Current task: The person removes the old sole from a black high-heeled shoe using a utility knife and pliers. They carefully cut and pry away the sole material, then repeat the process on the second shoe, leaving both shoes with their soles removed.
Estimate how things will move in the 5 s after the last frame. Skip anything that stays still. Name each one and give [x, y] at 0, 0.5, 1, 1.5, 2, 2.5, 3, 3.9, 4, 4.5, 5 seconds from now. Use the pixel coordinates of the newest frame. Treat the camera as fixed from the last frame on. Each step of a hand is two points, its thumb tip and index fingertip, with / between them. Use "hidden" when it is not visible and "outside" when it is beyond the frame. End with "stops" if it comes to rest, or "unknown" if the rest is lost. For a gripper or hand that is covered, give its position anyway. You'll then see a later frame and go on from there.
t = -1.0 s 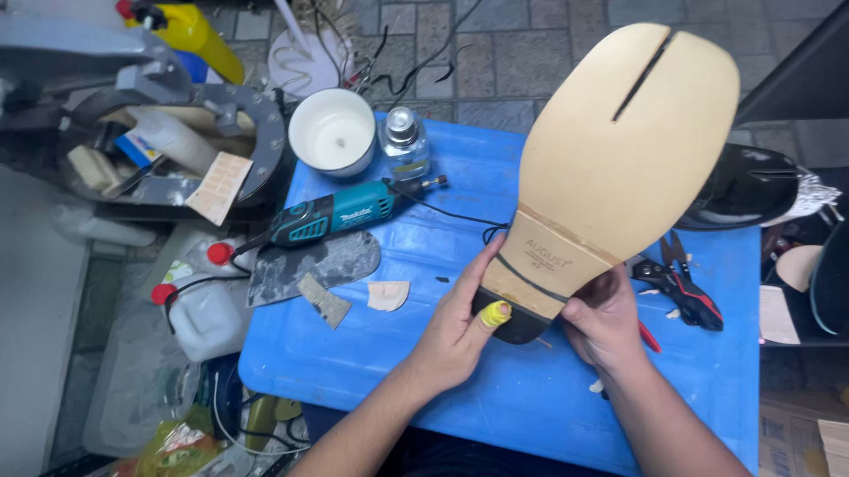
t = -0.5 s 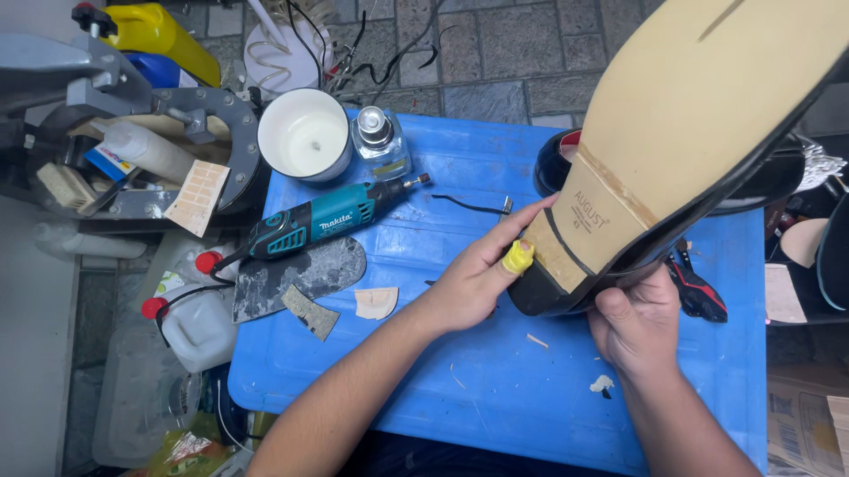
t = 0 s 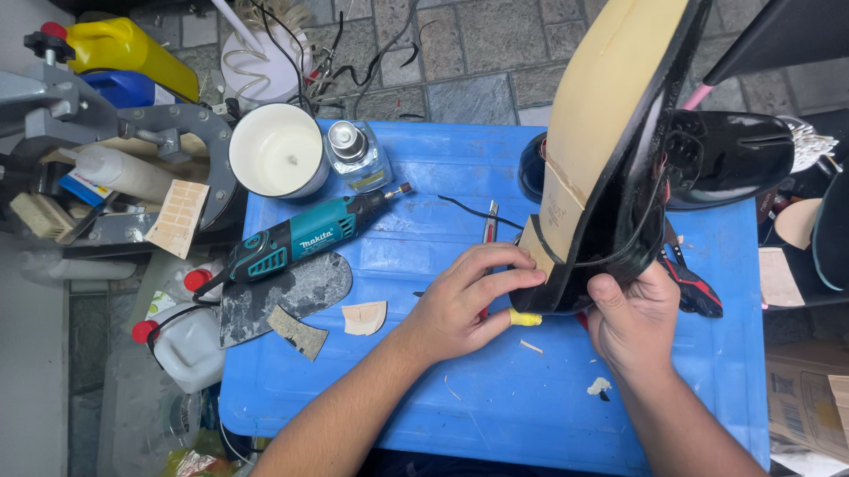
black split-toe shoe with tan sole: [613, 166] [607, 167] [593, 179] [507, 253] [432, 229] [432, 230] [464, 224] [475, 288] [487, 287] [479, 280] [469, 278]
left hand: [520, 314]/[536, 276] [516, 316]/[532, 283] [544, 375]/[512, 218] [459, 318]/[488, 249] [427, 269]/[393, 191] [427, 267]/[388, 190] [398, 248]/[381, 189] [423, 269]/[417, 246] [474, 322]/[483, 272] [486, 326]/[509, 249] [482, 316]/[497, 239]
right hand: [598, 282]/[598, 245] [594, 285]/[596, 257] [609, 288]/[581, 246] [540, 279]/[510, 275] [605, 288]/[569, 257] [519, 345]/[541, 252] [548, 312]/[594, 224] [551, 333]/[567, 238] [547, 334]/[564, 238] [541, 309]/[572, 218] [538, 297]/[566, 224]

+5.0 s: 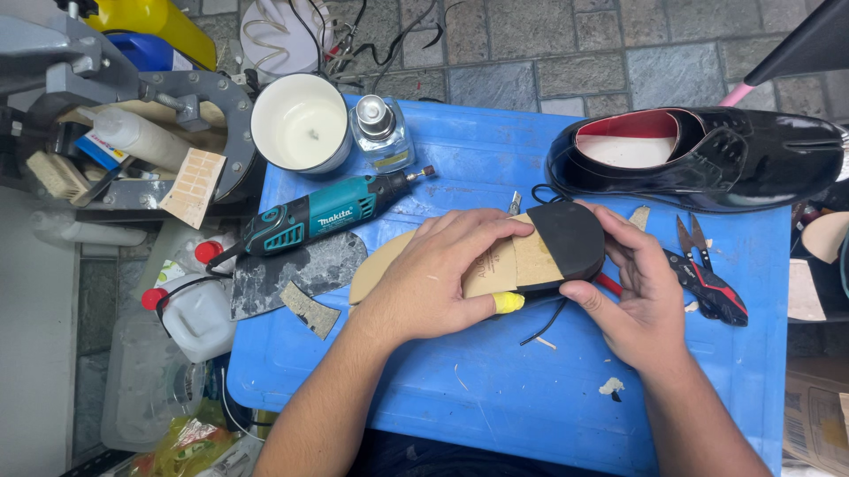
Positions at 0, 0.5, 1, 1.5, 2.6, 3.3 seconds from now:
black split-toe shoe with tan sole: [494, 265] [497, 269] [489, 267] [483, 275] [366, 218] [427, 259]
black shoelace: [547, 195] [547, 195] [547, 195] [547, 195] [547, 195] [750, 261]
left hand: [505, 304]/[526, 227] [508, 309]/[533, 228] [515, 310]/[520, 218] [516, 312]/[516, 210] [330, 228]/[354, 145] [403, 218]/[438, 220]
right hand: [562, 290]/[598, 217] [577, 286]/[603, 216] [576, 294]/[606, 237] [569, 276]/[590, 233] [553, 304]/[574, 223] [763, 243]/[772, 229]

